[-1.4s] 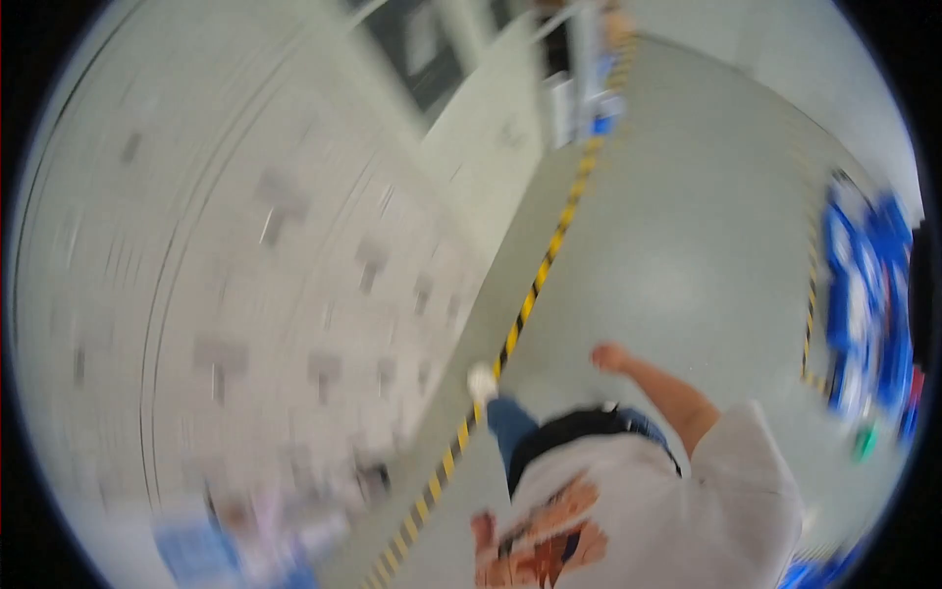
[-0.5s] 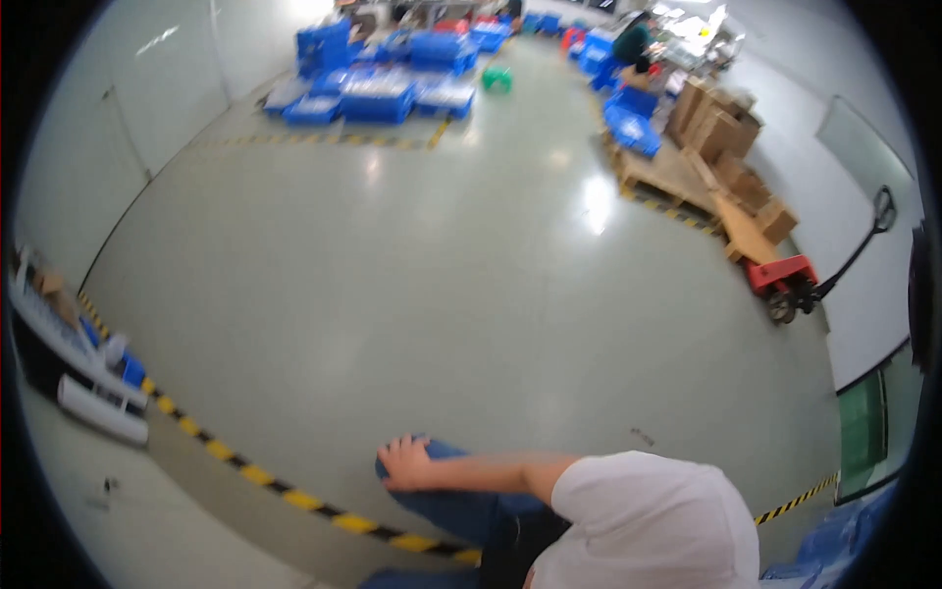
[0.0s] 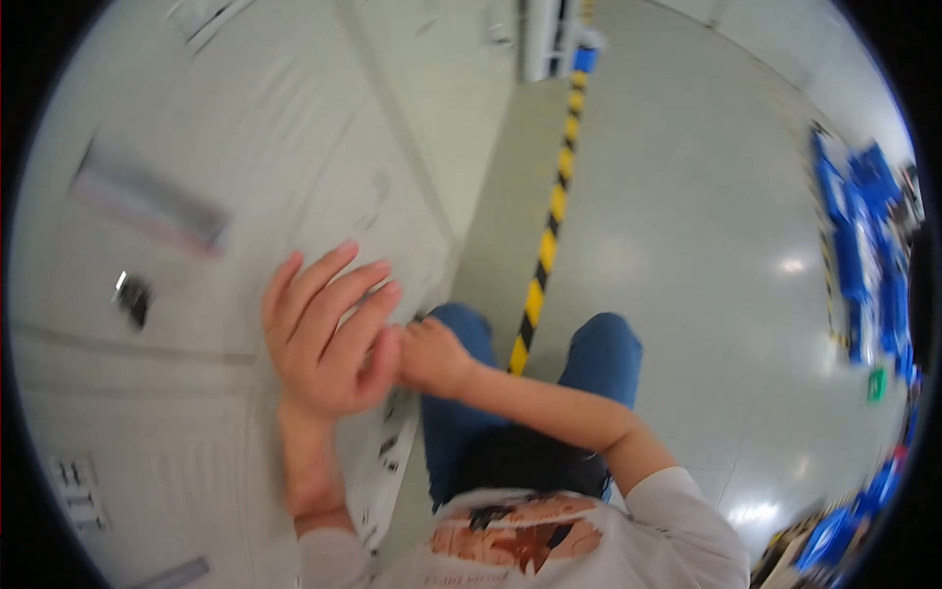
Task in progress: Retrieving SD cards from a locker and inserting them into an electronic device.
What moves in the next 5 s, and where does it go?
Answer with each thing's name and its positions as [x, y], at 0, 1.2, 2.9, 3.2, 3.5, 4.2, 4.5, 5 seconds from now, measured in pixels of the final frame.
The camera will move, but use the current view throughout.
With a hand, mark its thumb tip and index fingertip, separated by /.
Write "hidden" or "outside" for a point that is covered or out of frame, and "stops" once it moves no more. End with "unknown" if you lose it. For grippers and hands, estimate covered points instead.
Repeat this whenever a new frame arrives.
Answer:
gray metal locker door: [358, 236] [466, 240] [458, 246] hidden hidden hidden hidden hidden
left hand: [386, 332]/[383, 283] [307, 389]/[300, 374] [477, 189]/[482, 172] [621, 214]/[630, 200] [617, 231]/[622, 214] [542, 304]/[539, 280] [530, 293]/[509, 300] [556, 308]/[529, 304]
right hand: [396, 373]/[394, 348] [535, 292]/[523, 249] [465, 298]/[462, 249] [473, 274]/[476, 255] [445, 287]/[451, 266] [548, 320]/[564, 315] [583, 324]/[608, 278] [559, 304]/[553, 290]

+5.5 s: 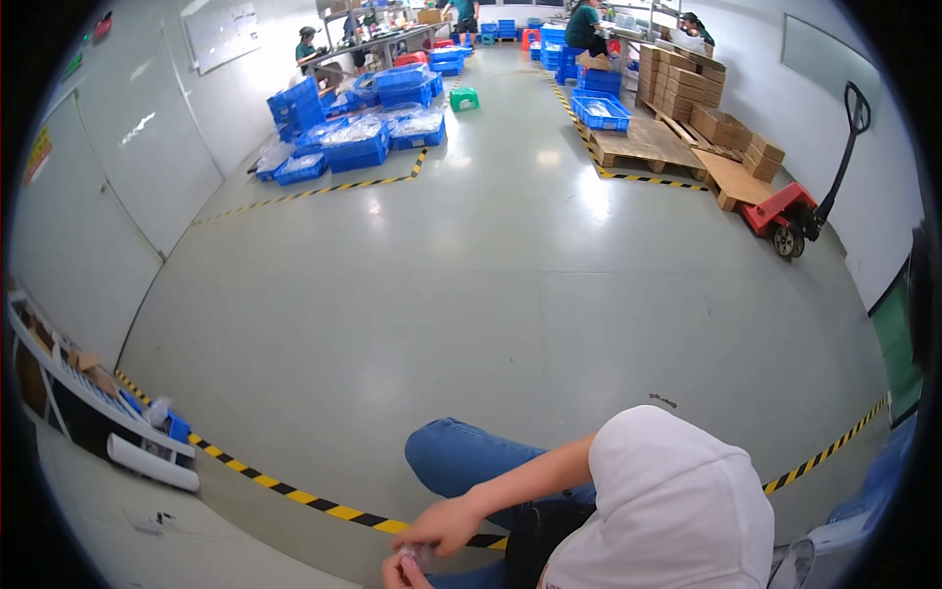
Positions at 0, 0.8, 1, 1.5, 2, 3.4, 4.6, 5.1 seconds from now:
small clear bag with a memory card: [418, 555] [381, 527] [390, 518] [391, 525] [393, 523] [387, 537] [401, 527] [406, 555]
crumpled clear bag of memory cards: hidden [377, 549] [393, 545] [387, 549] [382, 554] [384, 579] [391, 568] outside
left hand: [402, 558]/[402, 553] [382, 548]/[374, 544] [397, 544]/[388, 538] [384, 563]/[382, 559] [380, 566]/[368, 563] [387, 558]/[376, 558] [395, 548]/[385, 546] outside
right hand: [439, 559]/[396, 552] [400, 517]/[398, 518] [400, 515]/[400, 516] [396, 509]/[404, 518] [399, 520]/[397, 517] [412, 525]/[391, 519] [410, 520]/[390, 511] [400, 542]/[394, 546]

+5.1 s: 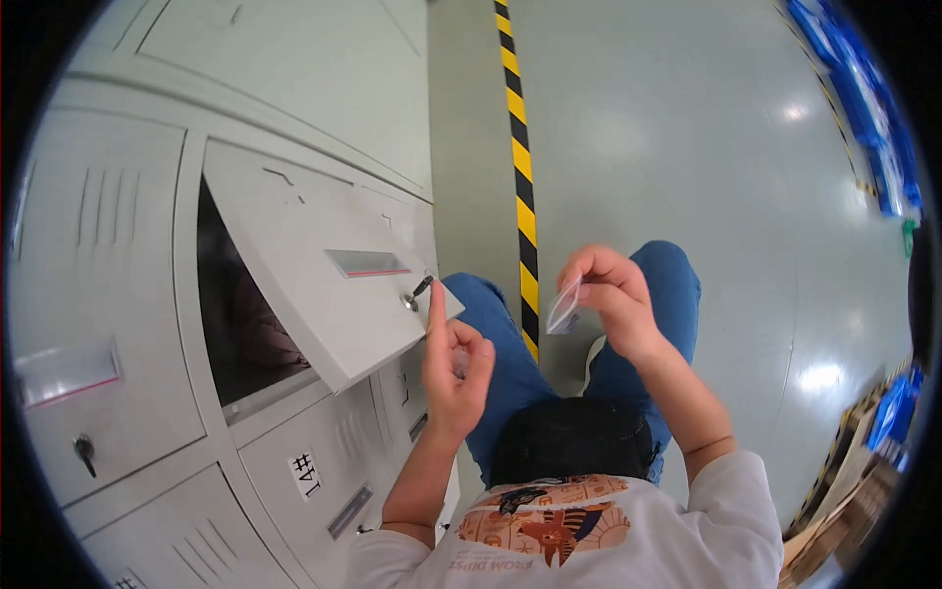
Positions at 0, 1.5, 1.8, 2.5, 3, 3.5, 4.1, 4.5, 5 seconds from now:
small clear bag with a memory card: [564, 308] hidden hidden outside outside hidden hidden hidden hidden
crumpled clear bag of memory cards: [461, 361] hidden hidden outside outside hidden hidden hidden hidden

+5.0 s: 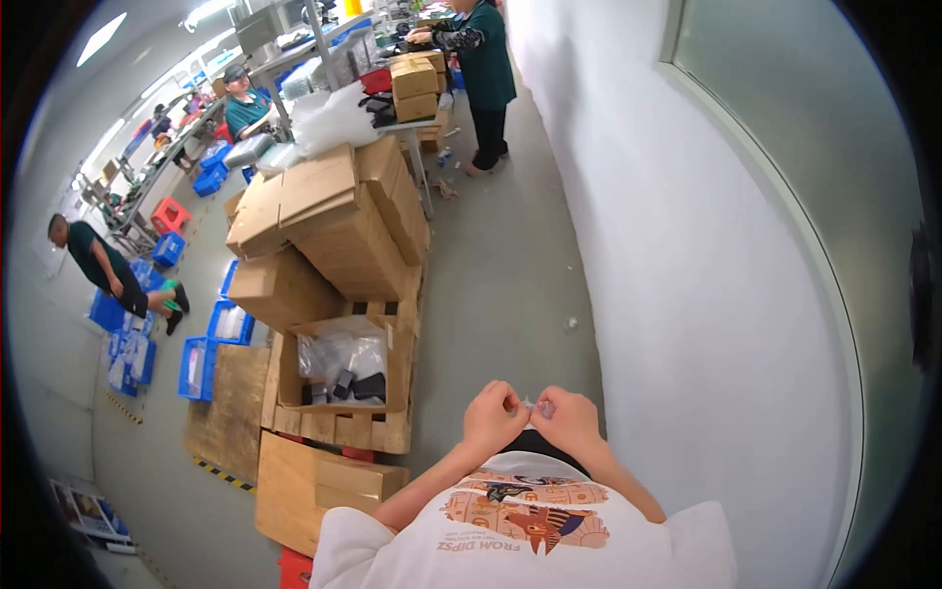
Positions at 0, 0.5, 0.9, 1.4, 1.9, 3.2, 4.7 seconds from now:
small clear bag with a memory card: [527, 408] [529, 215] [507, 113] [466, 89] [442, 71] [410, 80] [403, 81]
crumpled clear bag of memory cards: [546, 408] [556, 200] [534, 103] [480, 84] [453, 63] [410, 80] hidden
black electronic device with fan and cables: hidden hidden hidden hidden [418, 52] [406, 72] [407, 79]
left hand: [522, 405]/[513, 405] [517, 226]/[524, 223] [492, 121]/[493, 119] [472, 103]/[452, 78] [445, 74]/[441, 71] [412, 78]/[406, 76] [404, 84]/[396, 76]
right hand: [533, 411]/[541, 407] [540, 206]/[544, 206] [515, 109]/[524, 106] [471, 87]/[472, 86] [445, 66]/[445, 65] [411, 74]/[406, 69] [430, 84]/[426, 80]

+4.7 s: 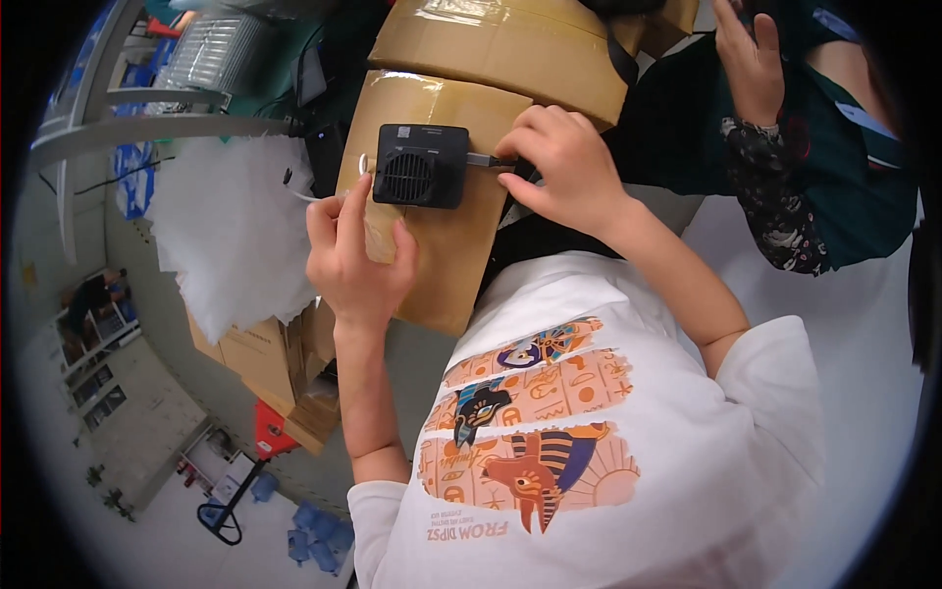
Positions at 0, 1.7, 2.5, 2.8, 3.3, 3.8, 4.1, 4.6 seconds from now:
crumpled clear bag of memory cards: hidden [392, 199] [390, 193] [388, 190] [385, 187] stops
black electronic device with fan and cables: [421, 166] [400, 144] [393, 143] [389, 141] [386, 136] stops
left hand: [389, 221]/[370, 174] [421, 169]/[378, 152] [419, 164]/[375, 149] [415, 168]/[375, 149] [409, 167]/[369, 143] [406, 153]/[365, 133] [407, 152]/[365, 135] [407, 160]/[366, 140]
right hand: [516, 174]/[513, 147] [428, 159]/[404, 159] [425, 148]/[400, 137] [412, 153]/[392, 146] [414, 152]/[386, 149] [407, 126]/[387, 120] [405, 136]/[390, 128] [410, 149]/[400, 135]

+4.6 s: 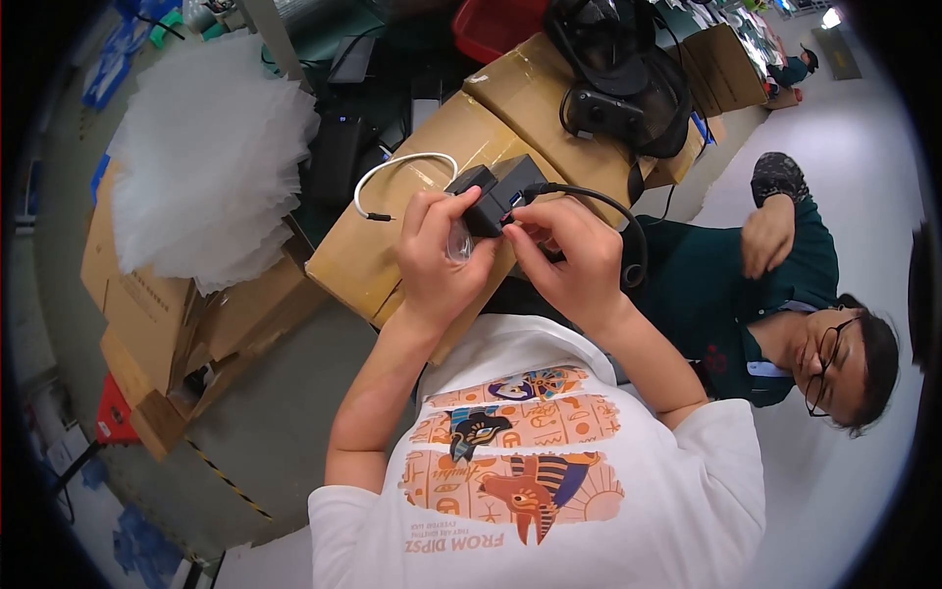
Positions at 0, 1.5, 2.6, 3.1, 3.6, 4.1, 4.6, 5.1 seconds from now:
crumpled clear bag of memory cards: [459, 243] [458, 247] [461, 252] [462, 252] [477, 268] [463, 265] [446, 261] [426, 257]
blue microSD card: hidden hidden hidden [516, 226] [516, 226] [513, 241] [510, 252] [523, 261]
left hand: [487, 233]/[476, 193] [484, 236]/[478, 195] [486, 241]/[480, 197] [495, 238]/[483, 196] [486, 234]/[498, 203] [488, 247]/[509, 226] [469, 251]/[488, 228] [463, 255]/[433, 177]
right hand: [516, 232]/[523, 217] [524, 239]/[516, 227] [525, 246]/[520, 227] [533, 243]/[538, 223] [531, 247]/[540, 242] [509, 242]/[504, 250] [512, 254]/[510, 264] [527, 251]/[530, 251]

